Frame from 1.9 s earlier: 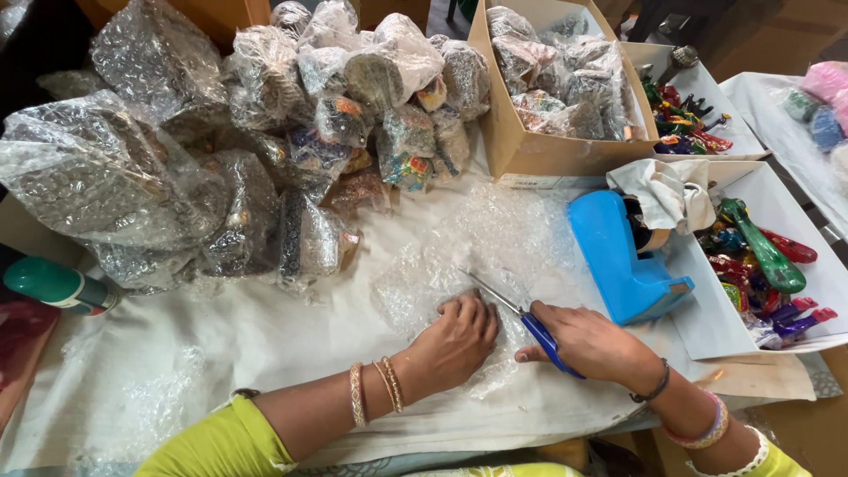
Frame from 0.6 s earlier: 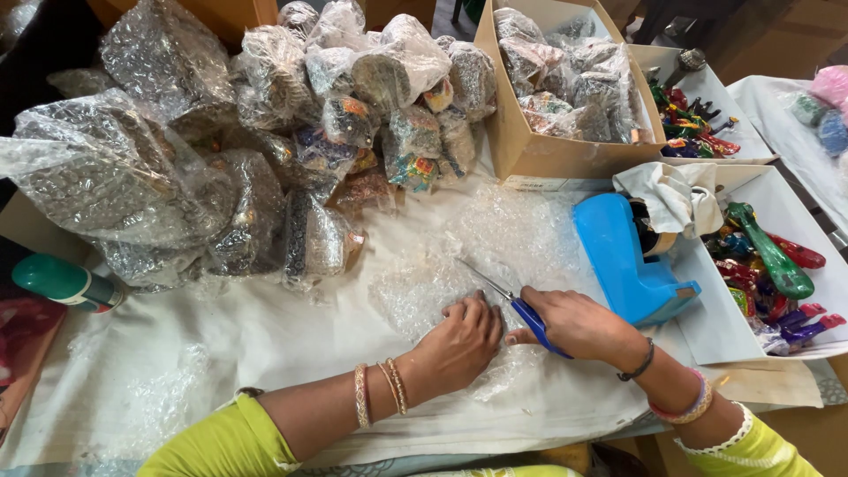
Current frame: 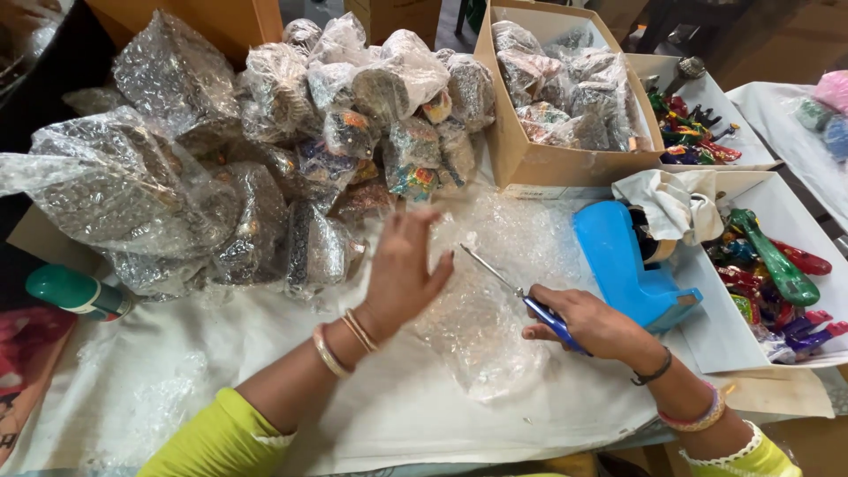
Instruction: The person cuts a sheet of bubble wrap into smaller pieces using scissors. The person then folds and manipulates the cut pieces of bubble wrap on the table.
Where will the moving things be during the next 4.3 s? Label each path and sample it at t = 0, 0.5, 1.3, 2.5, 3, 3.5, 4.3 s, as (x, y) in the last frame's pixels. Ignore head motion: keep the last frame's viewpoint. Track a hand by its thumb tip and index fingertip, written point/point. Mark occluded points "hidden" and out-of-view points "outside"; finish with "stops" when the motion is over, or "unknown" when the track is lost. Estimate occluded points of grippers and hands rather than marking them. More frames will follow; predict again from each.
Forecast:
left hand: (450, 252)/(446, 227) (445, 248)/(441, 217) (442, 239)/(428, 207) (438, 244)/(432, 214) (437, 242)/(428, 210) (444, 248)/(435, 214) (428, 242)/(436, 215)
right hand: (523, 335)/(538, 311) (528, 345)/(535, 326) (522, 346)/(531, 325) (507, 337)/(520, 316) (511, 341)/(524, 317) (509, 334)/(522, 309) (517, 339)/(525, 309)

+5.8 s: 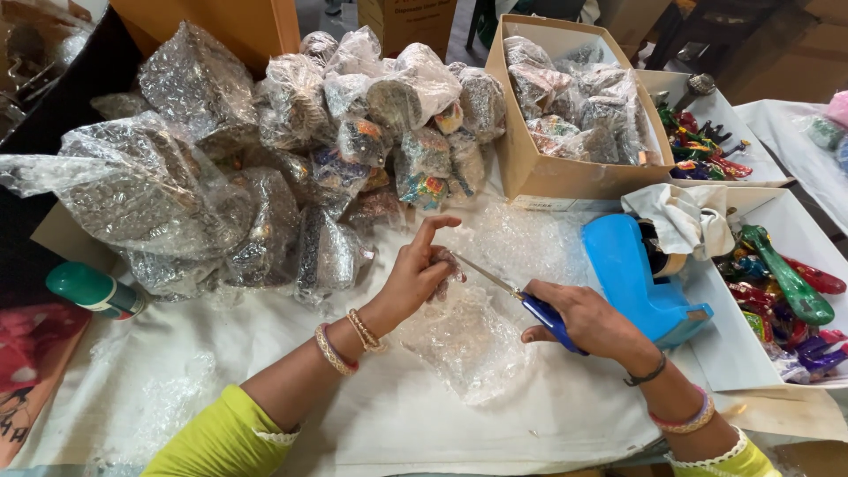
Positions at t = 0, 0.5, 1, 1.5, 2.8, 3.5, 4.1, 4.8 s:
blue-handled scissors: (522, 297) (518, 299) (542, 264) (542, 268) (556, 269) stops
clear bubble wrap sheet: (461, 334) (461, 334) (462, 334) (462, 334) (462, 334) (465, 313) (477, 297) (490, 280)
left hand: (452, 265)/(458, 223) (455, 272)/(461, 223) (441, 257)/(444, 203) (439, 266)/(448, 208) (446, 253)/(454, 203) (441, 295)/(444, 271) (436, 277)/(434, 269) (424, 246)/(424, 243)
right hand: (520, 340)/(529, 299) (517, 345)/(527, 304) (527, 298)/(543, 274) (562, 304)/(556, 268) (540, 256)/(545, 248) (488, 314)/(498, 303) (546, 241)/(549, 243) (566, 231)/(571, 222)

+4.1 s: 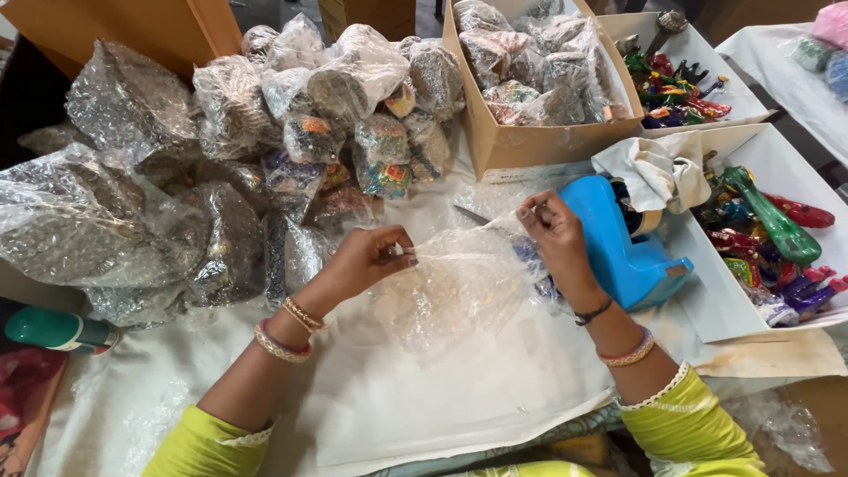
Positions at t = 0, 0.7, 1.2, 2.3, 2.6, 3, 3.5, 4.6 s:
clear bubble wrap sheet: (453, 281) (465, 262) (463, 270) (461, 256) (454, 249) (451, 244) (441, 266) (445, 283)
left hand: (412, 265)/(409, 257) (396, 235)/(396, 231) (442, 315)/(448, 283) (420, 256)/(415, 210) (393, 228)/(401, 212) (381, 231)/(401, 213) (452, 273)/(449, 231) (441, 295)/(439, 284)
right hand: (521, 212)/(524, 214) (541, 200)/(546, 190) (520, 216)/(526, 209) (517, 220)/(509, 222) (513, 237)/(511, 222) (519, 221)/(517, 206) (485, 266)/(482, 246) (458, 294)/(458, 284)

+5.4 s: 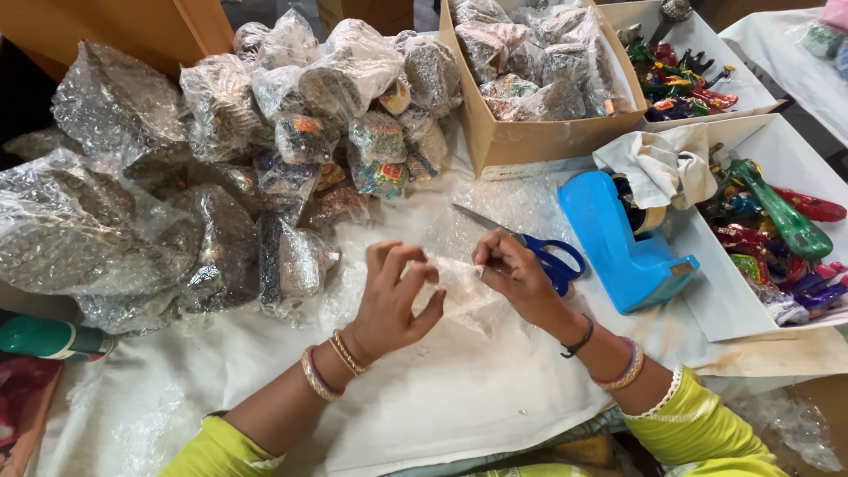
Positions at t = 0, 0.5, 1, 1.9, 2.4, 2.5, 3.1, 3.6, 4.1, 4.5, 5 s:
clear bubble wrap sheet: (448, 281) (429, 268) (427, 269) (426, 267) (429, 268) (429, 268) (430, 272) (439, 277) (448, 280) (451, 282) (444, 267)
left hand: (440, 289)/(434, 270) (462, 296)/(448, 285) (454, 283)/(439, 280) (453, 295)/(448, 289) (457, 297)/(445, 298) (456, 297)/(444, 300) (456, 301)/(438, 304) (450, 294)/(450, 295) (445, 295)/(448, 296) stops
right hand: (476, 274)/(481, 263) (469, 276)/(471, 267) (465, 282)/(457, 264) (464, 284)/(465, 274) (467, 286)/(467, 275) (464, 287)/(465, 275) (468, 287)/(468, 279) (484, 271)/(488, 268) (498, 252)/(490, 254) (514, 232)/(507, 234) (526, 231)/(534, 218)

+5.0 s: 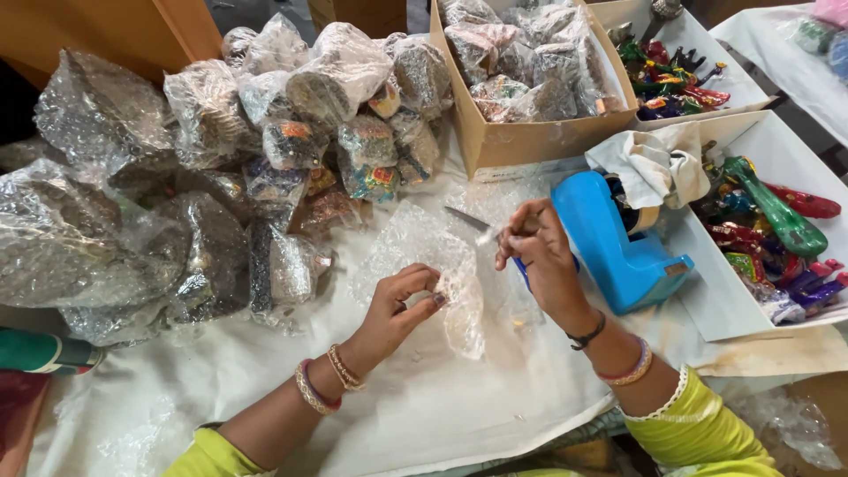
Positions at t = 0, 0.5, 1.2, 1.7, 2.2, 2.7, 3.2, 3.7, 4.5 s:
left hand: (437, 304)/(435, 296) (438, 289)/(427, 288) (434, 288)/(440, 288) (434, 284)/(434, 289) (452, 304)/(443, 292) (445, 297)/(443, 285) (446, 300)/(438, 291) (450, 303)/(441, 299) (440, 291)/(436, 287)
right hand: (515, 234)/(523, 220) (493, 248)/(495, 238) (464, 278)/(466, 272) (471, 271)/(466, 266) (460, 278)/(461, 273) (455, 296)/(453, 276) (454, 295)/(451, 283) (454, 289)/(457, 285) (464, 279)/(466, 270)

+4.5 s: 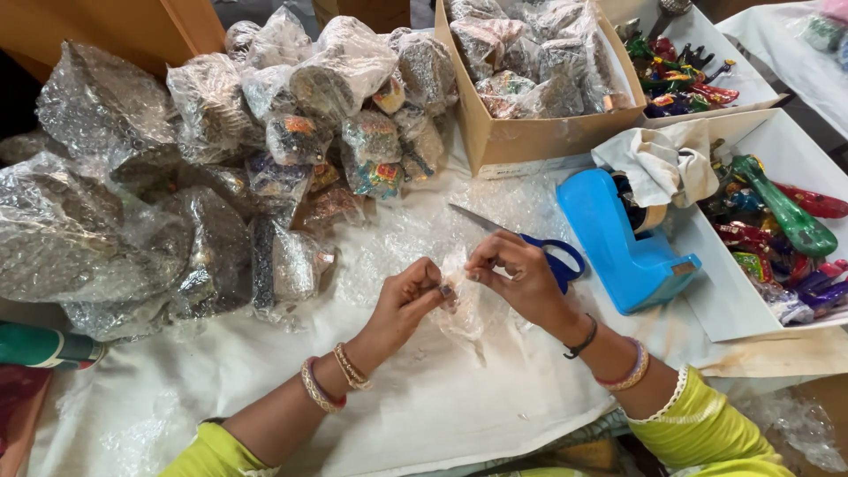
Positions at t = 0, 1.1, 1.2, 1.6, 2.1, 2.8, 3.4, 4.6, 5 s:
clear bubble wrap sheet: (437, 277) (416, 273) (421, 278) (421, 272) (431, 270) (427, 271) (430, 273) (439, 278) (440, 282)
left hand: (444, 289)/(440, 286) (418, 261)/(418, 265) (432, 277)/(432, 277) (457, 305)/(450, 295) (440, 281)/(443, 286) (441, 283)/(446, 295) (448, 296)/(449, 295) (442, 289)/(451, 290) (453, 298)/(453, 299)
right hand: (468, 278)/(471, 268) (456, 371)/(456, 369) (460, 311)/(461, 307) (460, 284)/(460, 273) (461, 292)/(456, 278) (462, 296)/(470, 282) (471, 280)/(475, 273) (506, 241)/(491, 252) (469, 280)/(475, 271)

